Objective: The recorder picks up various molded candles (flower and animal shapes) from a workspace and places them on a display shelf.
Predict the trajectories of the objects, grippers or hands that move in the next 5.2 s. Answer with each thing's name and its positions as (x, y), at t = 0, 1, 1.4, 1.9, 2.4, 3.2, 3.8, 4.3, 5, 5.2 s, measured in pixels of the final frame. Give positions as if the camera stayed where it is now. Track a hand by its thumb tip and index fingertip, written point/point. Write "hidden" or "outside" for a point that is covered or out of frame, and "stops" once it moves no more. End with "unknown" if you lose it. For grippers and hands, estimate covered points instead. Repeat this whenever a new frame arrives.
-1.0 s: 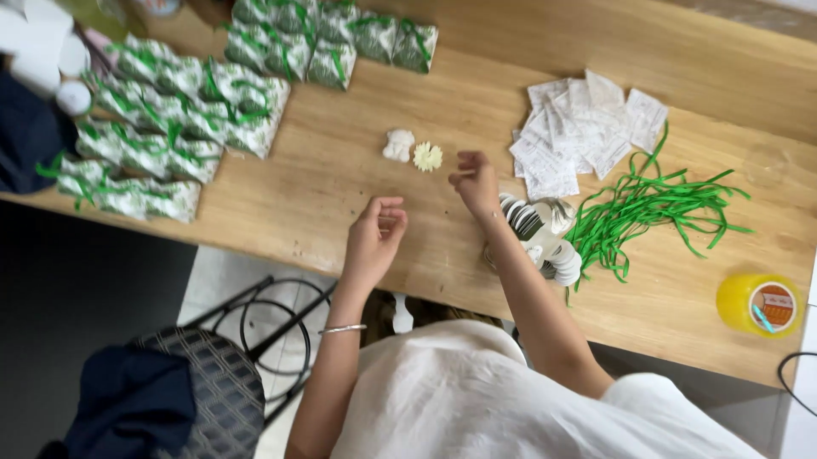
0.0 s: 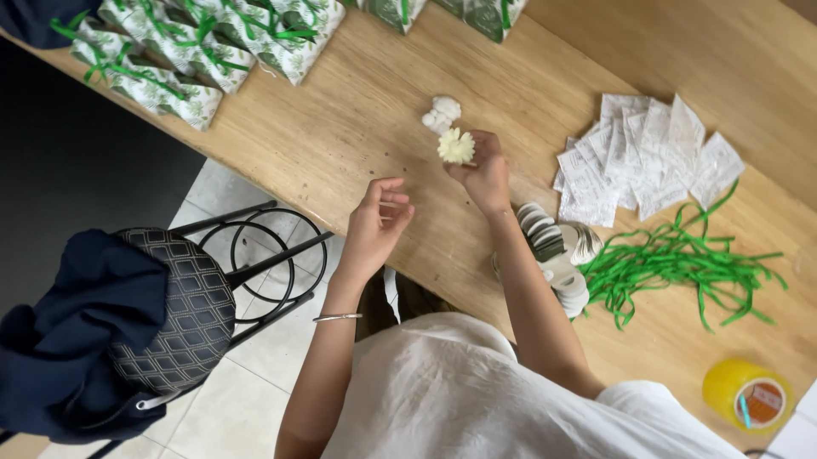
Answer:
pale yellow flower candle: (456, 147) outside outside outside outside outside outside outside outside outside
left hand: (412, 209)/(401, 182) outside outside outside outside outside outside outside outside outside
right hand: (446, 162)/(470, 136) outside outside outside outside outside outside outside outside outside

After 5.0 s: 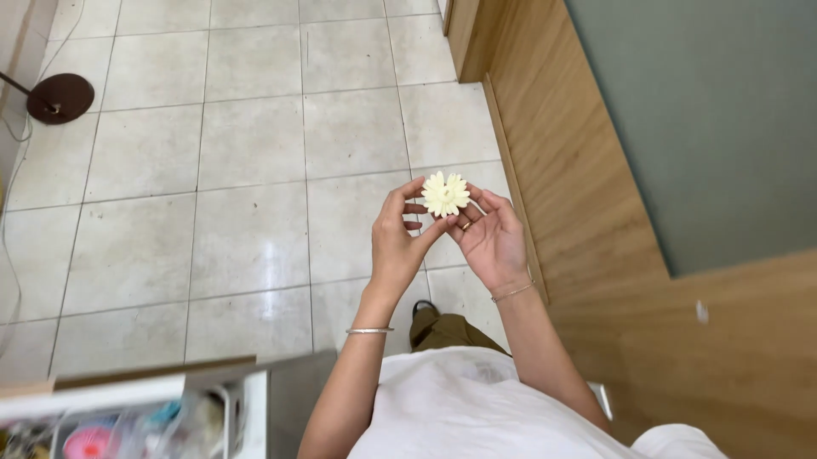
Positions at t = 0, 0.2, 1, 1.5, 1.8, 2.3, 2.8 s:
pale yellow flower candle: (446, 195) (450, 102) outside outside outside outside outside
left hand: (451, 219)/(420, 176) (459, 123)/(431, 85) outside outside outside outside outside
right hand: (488, 193)/(461, 185) (492, 100)/(470, 96) outside outside outside outside outside

